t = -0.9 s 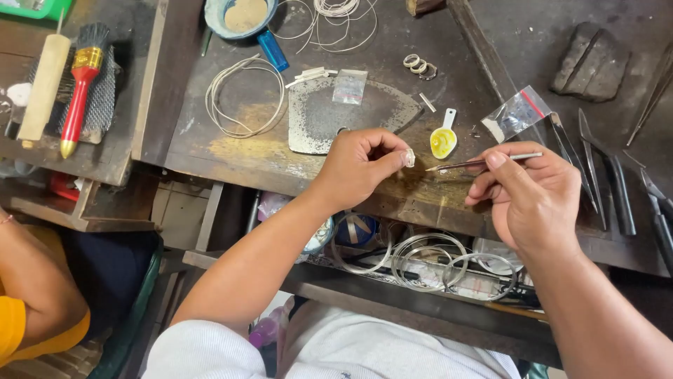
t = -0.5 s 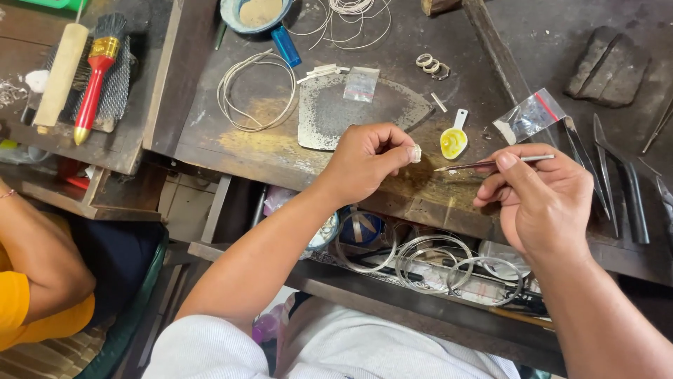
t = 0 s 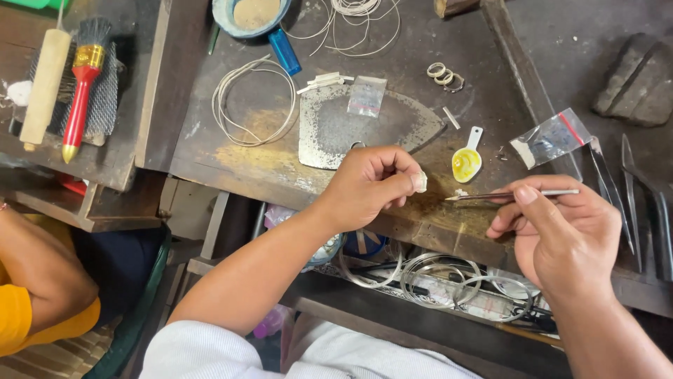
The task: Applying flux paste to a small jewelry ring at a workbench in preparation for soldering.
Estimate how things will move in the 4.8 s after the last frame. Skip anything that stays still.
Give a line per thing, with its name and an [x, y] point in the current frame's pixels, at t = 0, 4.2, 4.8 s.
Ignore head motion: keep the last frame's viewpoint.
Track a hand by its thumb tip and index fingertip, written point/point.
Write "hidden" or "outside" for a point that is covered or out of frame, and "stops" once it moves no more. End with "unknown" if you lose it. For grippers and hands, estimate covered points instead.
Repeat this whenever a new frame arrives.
small pale silver ring: [421, 182] [412, 197] [417, 194]
thin brown brush with silver end: [512, 195] hidden [548, 199]
left hand: [419, 180]/[416, 188] [411, 193]/[408, 194] [414, 196]/[407, 195]
right hand: [518, 191]/[511, 196] [628, 300]/[622, 304] [540, 208]/[510, 196]

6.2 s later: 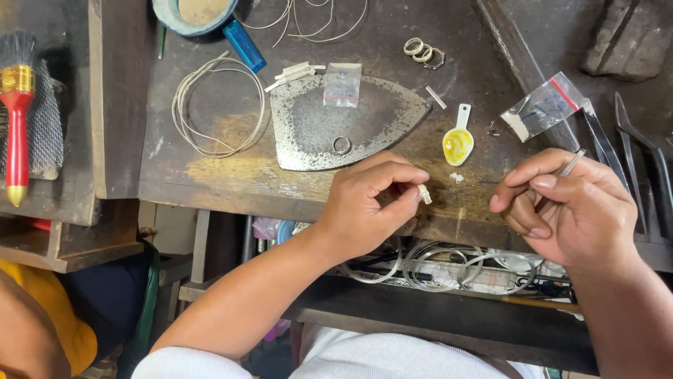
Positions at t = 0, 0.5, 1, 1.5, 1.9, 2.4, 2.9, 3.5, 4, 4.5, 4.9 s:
small pale silver ring: [424, 194] [423, 180] [420, 174] [431, 174] [443, 185] [464, 207] [454, 241] [429, 185] stops
thin brown brush with silver end: [556, 180] [556, 176] [555, 176] [559, 174] [531, 198] [516, 208] [538, 188] [565, 163] [532, 144] [520, 143] [519, 144]
left hand: [417, 187]/[425, 181] [418, 187]/[418, 178] [416, 179]/[416, 172] [432, 186]/[426, 183] [444, 199]/[439, 193] [463, 225]/[466, 213] [446, 241]/[458, 209] [423, 179]/[431, 171] stops
right hand: [544, 187]/[514, 177] [542, 184]/[512, 175] [540, 183]/[511, 176] [541, 183]/[512, 176] [485, 199]/[469, 191] [470, 209]/[455, 213] [462, 235]/[453, 223] [577, 158]/[540, 173] [523, 141]/[520, 140] [506, 136]/[503, 133] [506, 139]/[505, 135]

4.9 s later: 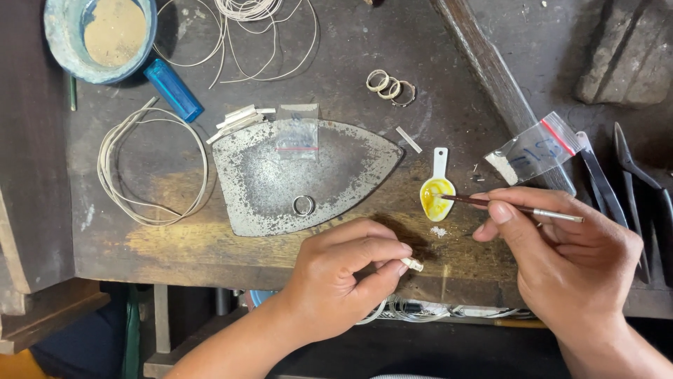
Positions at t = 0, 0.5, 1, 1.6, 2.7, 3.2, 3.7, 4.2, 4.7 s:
small pale silver ring: [412, 264] [413, 262] [407, 274] [413, 283] [414, 283] [410, 277] [416, 252] [414, 252] [417, 257]
thin brown brush with silver end: [510, 207] [515, 208] [542, 235] [491, 259] [494, 260] [517, 246] [523, 228] [525, 228] [532, 230]
left hand: [404, 258]/[408, 253] [403, 257]/[409, 254] [400, 263]/[413, 262] [405, 271]/[416, 271] [406, 269]/[417, 273] [403, 263]/[415, 262] [414, 259]/[409, 257] stops
right hand: [494, 201]/[493, 195] [504, 200]/[499, 195] [539, 232]/[521, 224] [487, 257]/[483, 263] [493, 268]/[483, 251] [519, 247]/[510, 240] [517, 220]/[516, 216] [518, 219]/[514, 218] [531, 225]/[526, 219]

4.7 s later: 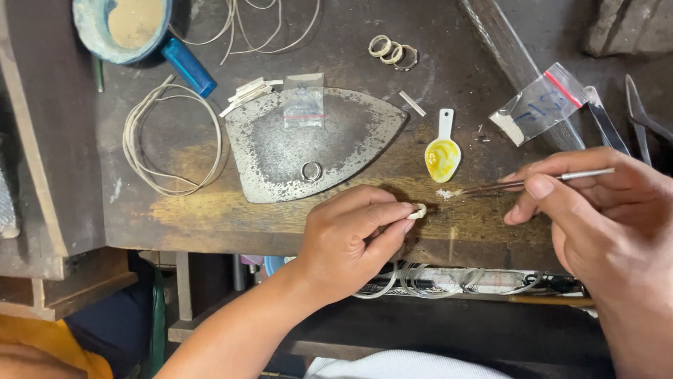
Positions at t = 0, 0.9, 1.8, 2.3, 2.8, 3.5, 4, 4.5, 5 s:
small pale silver ring: [416, 212] [413, 235] [412, 237] [412, 235] [412, 235] [413, 233] [416, 220] stops
thin brown brush with silver end: [532, 183] [492, 205] [492, 211] [495, 209] [493, 212] [500, 208] stops
left hand: [409, 218]/[410, 213] [405, 226]/[414, 221] [405, 225]/[415, 223] [405, 226]/[412, 224] [406, 225]/[411, 222] [404, 224]/[410, 223] [411, 229]/[410, 229] stops
right hand: [531, 177]/[527, 173] [499, 200]/[496, 205] [505, 216]/[495, 197] [506, 213]/[496, 198] [503, 215]/[494, 200] [510, 208]/[500, 200] [510, 202]/[507, 200] [512, 198]/[508, 198] [507, 200]/[505, 199]

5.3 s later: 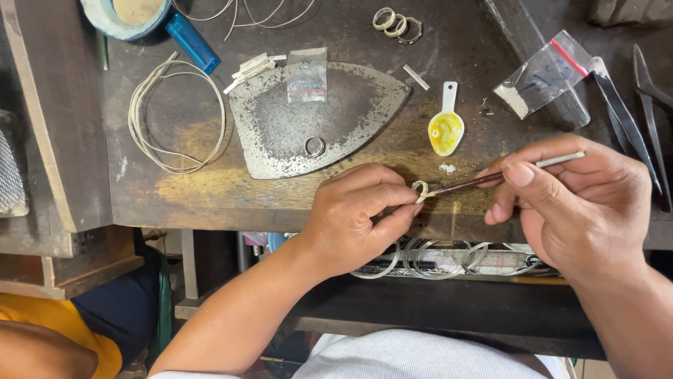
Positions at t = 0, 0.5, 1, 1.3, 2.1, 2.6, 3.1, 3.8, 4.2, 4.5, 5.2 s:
thin brown brush with silver end: [504, 176] [507, 178] [504, 177] [505, 175] [505, 175] [505, 174] [505, 175] [523, 153] [519, 152] [529, 155] [501, 172]
left hand: [416, 199]/[415, 201] [418, 198]/[416, 198] [416, 199]/[416, 197] [415, 200]/[416, 198] [416, 200]/[417, 198] [417, 200]/[417, 198] [417, 199]/[418, 199] [415, 191]/[413, 193] [415, 192]/[412, 188] [415, 193]/[410, 194] [416, 194]/[412, 195]
right hand: [511, 169]/[508, 168] [513, 171]/[509, 169] [509, 169]/[505, 169] [512, 168]/[508, 169] [512, 166]/[508, 169] [511, 167]/[508, 166] [510, 167]/[508, 167] [523, 139]/[520, 143] [520, 139]/[517, 140] [528, 145]/[521, 146] [510, 176]/[501, 163]

